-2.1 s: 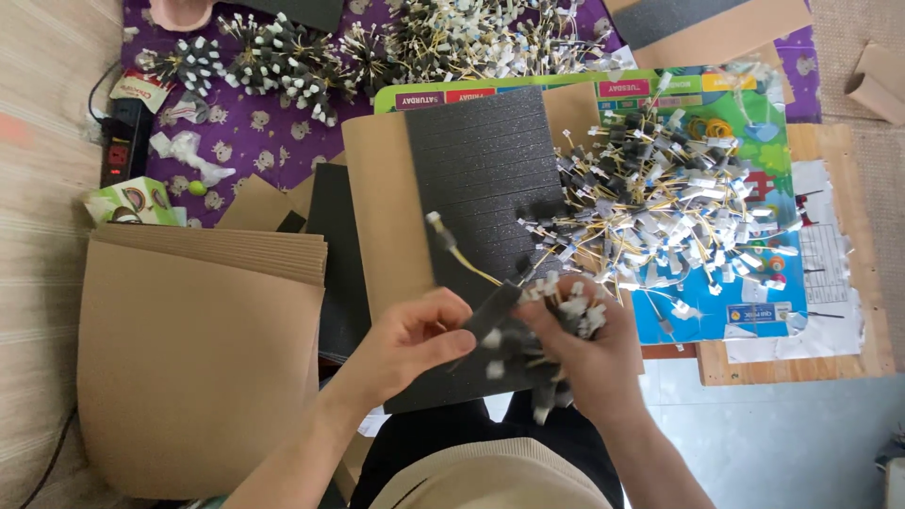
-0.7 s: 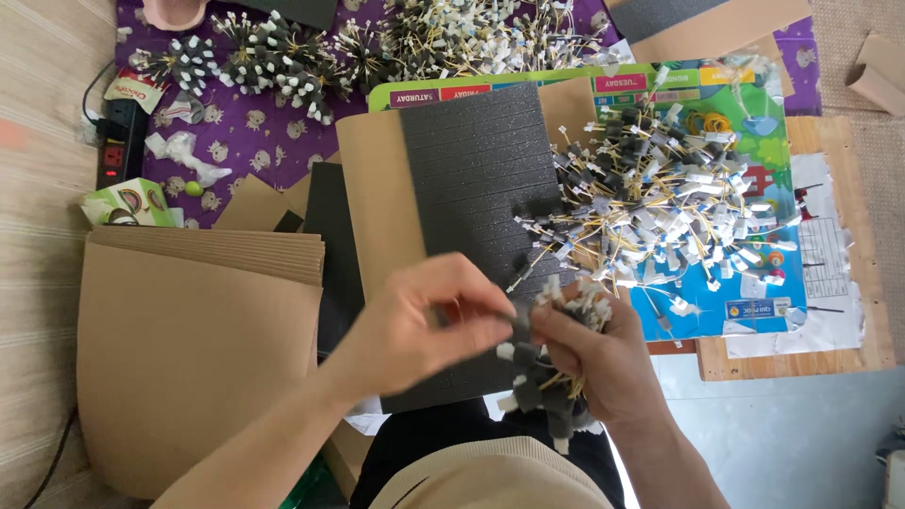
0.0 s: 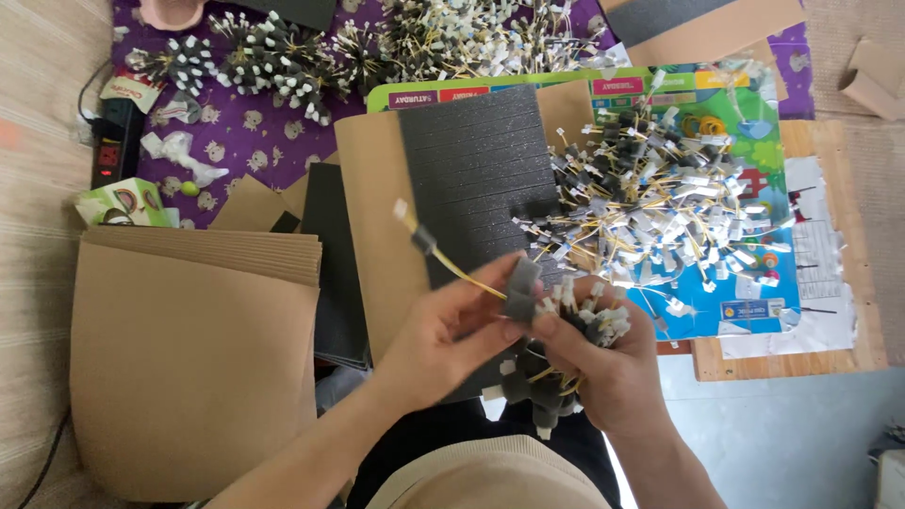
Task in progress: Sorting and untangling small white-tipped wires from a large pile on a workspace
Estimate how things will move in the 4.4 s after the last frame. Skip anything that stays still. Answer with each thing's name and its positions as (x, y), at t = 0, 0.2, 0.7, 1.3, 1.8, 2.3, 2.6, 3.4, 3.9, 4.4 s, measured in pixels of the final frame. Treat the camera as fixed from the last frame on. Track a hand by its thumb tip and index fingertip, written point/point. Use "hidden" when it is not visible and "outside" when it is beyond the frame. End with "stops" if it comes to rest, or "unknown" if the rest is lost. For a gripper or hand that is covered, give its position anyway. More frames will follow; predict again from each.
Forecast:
bundle of foam-wrapped wires: (560, 353) (558, 353) (561, 359) (598, 373) (569, 352) (571, 344) (607, 349) (590, 358) stops
yellow wire with white connectors: (460, 273) (453, 287) (428, 295) hidden hidden hidden hidden hidden hidden hidden
yellow wire with white connectors: hidden hidden hidden hidden hidden (508, 276) (480, 224) (465, 219) (461, 260) (450, 223)
black foam strip: (522, 290) (517, 297) (501, 317) hidden hidden hidden hidden hidden hidden hidden
left hand: (518, 332)/(525, 259) (518, 336)/(523, 261) (513, 319)/(506, 317) (554, 278)/(533, 297) (550, 274)/(546, 278) (504, 235)/(495, 243) (445, 199)/(440, 221) (450, 237)/(439, 232) (456, 248)/(453, 251) (453, 239)/(442, 243)
right hand: (542, 322)/(566, 315) (541, 320)/(556, 312) (544, 303)/(559, 324) (585, 328)/(580, 317) (539, 296)/(553, 302) (544, 302)/(549, 309) (617, 298)/(615, 299) (586, 314)/(579, 298) stops

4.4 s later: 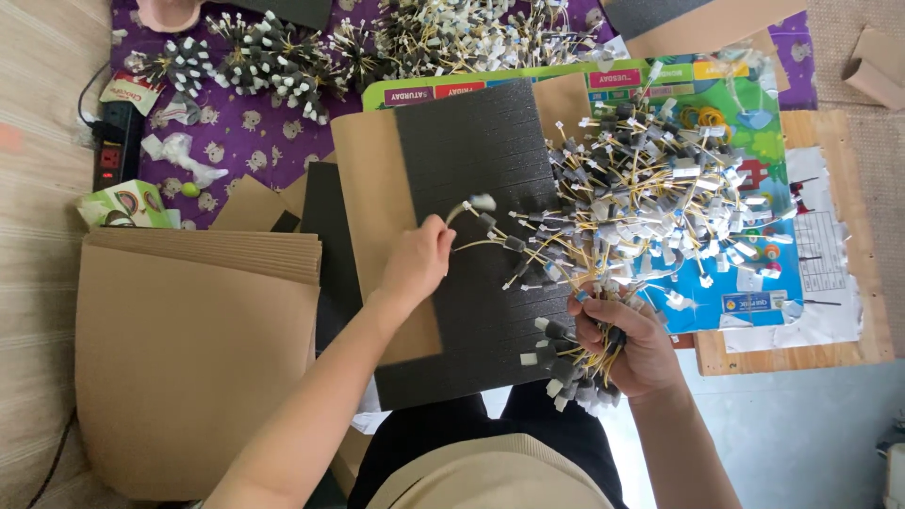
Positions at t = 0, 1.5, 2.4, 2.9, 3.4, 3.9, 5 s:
bundle of foam-wrapped wires: (591, 353) (535, 366) (527, 365) (537, 364) (533, 366) (547, 356) (558, 364)
yellow wire with white connectors: (451, 218) (470, 303) (460, 291) (465, 274) (459, 285) (442, 292) (475, 271)
black foam strip: hidden hidden (357, 364) (465, 359) (467, 361) hidden (508, 324)
left hand: (454, 234)/(443, 239) (435, 367)/(437, 341) (378, 341)/(378, 316) (490, 330)/(452, 311) (495, 324)/(453, 309) (393, 300)/(401, 316) (512, 383)/(506, 380)
right hand: (588, 309)/(579, 291) (508, 329)/(487, 325) (502, 321)/(490, 316) (510, 338)/(523, 336) (494, 359)/(515, 362) (511, 355)/(514, 328) (531, 315)/(556, 320)

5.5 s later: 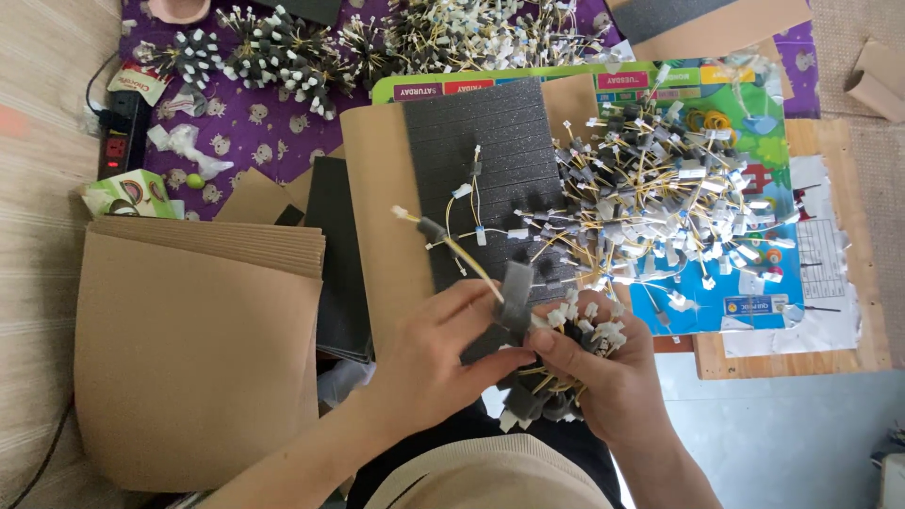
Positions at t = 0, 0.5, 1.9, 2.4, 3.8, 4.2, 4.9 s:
bundle of foam-wrapped wires: (563, 362) (559, 365) (563, 371) (567, 353) (545, 369) stops
yellow wire with white connectors: (464, 256) (441, 295) hidden hidden hidden hidden hidden
yellow wire with white connectors: (448, 225) (448, 225) (448, 225) (460, 233) (488, 334) (490, 332) (470, 324)
left hand: (530, 353)/(520, 308) (508, 351)/(518, 290) (523, 371)/(527, 344) (469, 219)/(464, 221) (430, 383)/(447, 367) (411, 395)/(430, 394) (447, 340)/(435, 323)
right hand: (538, 337)/(545, 316) (530, 335)/(534, 334) (550, 321)/(549, 311) (556, 278)/(540, 266) (522, 315)/(515, 314) (524, 314)/(516, 313) (516, 328)/(508, 312)

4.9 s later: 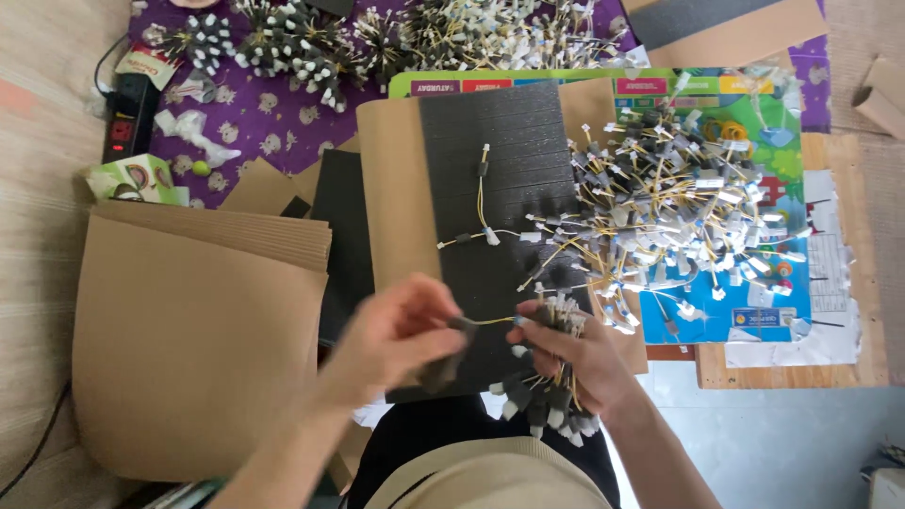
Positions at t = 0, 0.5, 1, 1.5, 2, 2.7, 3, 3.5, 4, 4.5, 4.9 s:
bundle of foam-wrapped wires: (554, 370) (559, 369) (555, 367) (553, 362) (558, 363) (558, 373) (557, 368) (546, 388) (551, 374) (549, 374) (544, 381)
yellow wire with white connectors: (484, 322) (478, 327) (495, 311) (490, 306) (488, 314) (484, 314) (463, 310) (459, 328) (460, 337) (458, 344) (455, 366)
black foam strip: (447, 356) (495, 359) (492, 360) (485, 366) (491, 358) (497, 358) (485, 351) (498, 338) (496, 316) (490, 345) (481, 345)
left hand: (464, 338)/(452, 321) (519, 330)/(471, 316) (514, 329)/(464, 315) (508, 326)/(451, 321) (512, 322)/(456, 317) (500, 344)/(496, 317) (491, 353)/(465, 324) (485, 337)/(497, 305) (466, 349)/(475, 284) (487, 287)/(481, 285) (490, 289)/(505, 280)
right hand: (528, 328)/(519, 312) (537, 339)/(543, 337) (524, 338)/(535, 341) (519, 330)/(531, 333) (520, 334)/(530, 349) (537, 329)/(534, 324) (522, 337)/(534, 326) (520, 347)/(518, 342) (513, 364)/(529, 350) (519, 355)/(514, 334) (508, 377)/(511, 351)

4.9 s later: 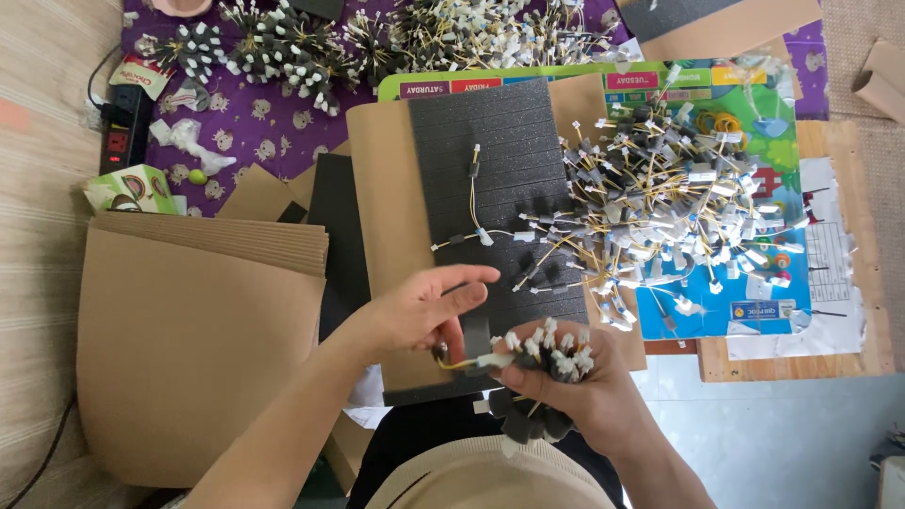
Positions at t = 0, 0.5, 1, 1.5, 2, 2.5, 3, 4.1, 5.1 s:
bundle of foam-wrapped wires: (540, 379) (542, 374) (559, 364) (553, 367) (559, 361) (564, 354) (559, 360) (560, 362) (577, 355)
yellow wire with white connectors: (450, 366) (459, 363) (472, 339) (476, 302) (461, 301) (449, 313) (432, 313) (468, 277) hidden
black foam strip: (477, 344) (473, 314) (506, 326) (519, 298) (504, 305) (505, 315) (503, 319) (497, 354) hidden
left hand: (483, 288)/(500, 278) (488, 284)/(482, 264) (521, 356)/(499, 342) (502, 337)/(517, 308) (501, 339)/(512, 272) (499, 331)/(520, 285) (493, 309)/(519, 304) (512, 344)/(507, 357) (477, 218)/(475, 222)
right hand: (504, 375)/(507, 349) (503, 354)/(504, 348) (527, 320)/(533, 322) (544, 315)/(540, 310) (530, 334)/(534, 316) (527, 332)/(531, 313) (518, 346)/(523, 331) (538, 320)/(551, 327) (559, 301)/(560, 279)

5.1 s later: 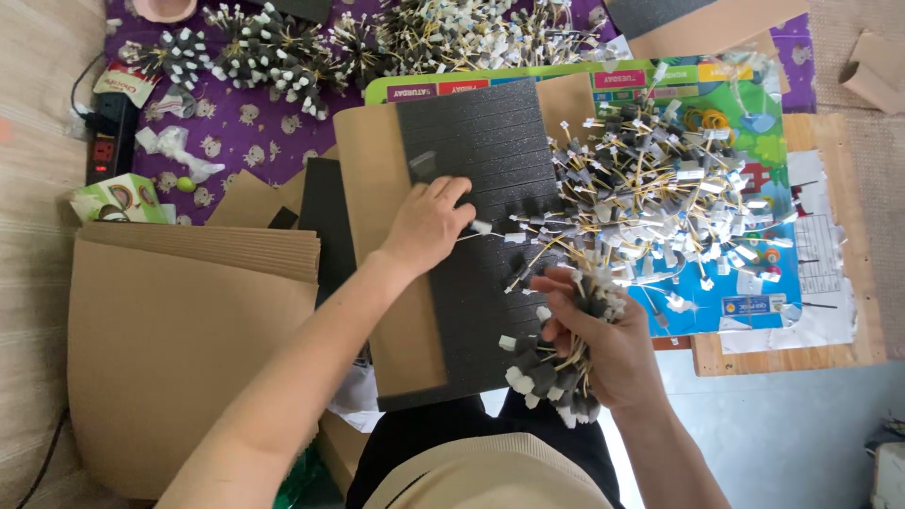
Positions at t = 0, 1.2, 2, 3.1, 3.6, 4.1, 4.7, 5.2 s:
bundle of foam-wrapped wires: (568, 351) (528, 352) (530, 332) (543, 349) (589, 361) (588, 357) (603, 359) (620, 399)
yellow wire with white connectors: (450, 198) (460, 308) (465, 273) (460, 291) (507, 276) (506, 266) (527, 268) (471, 378)
black foam strip: hidden hidden hidden (469, 385) (523, 382) (536, 359) (531, 314) (549, 323)
left hand: (468, 216)/(466, 220) (427, 407)/(439, 381) (428, 373)/(437, 366) (496, 342)/(481, 295) (564, 327)/(541, 276) (567, 311)/(516, 295) (519, 339)/(523, 320) (530, 278)/(561, 259)
right hand: (550, 297)/(550, 275) (506, 315)/(501, 314) (509, 280)/(504, 283) (519, 313)/(513, 308) (571, 319)/(560, 314) (548, 343)/(553, 317) (584, 294)/(578, 288) (582, 366)/(577, 358)

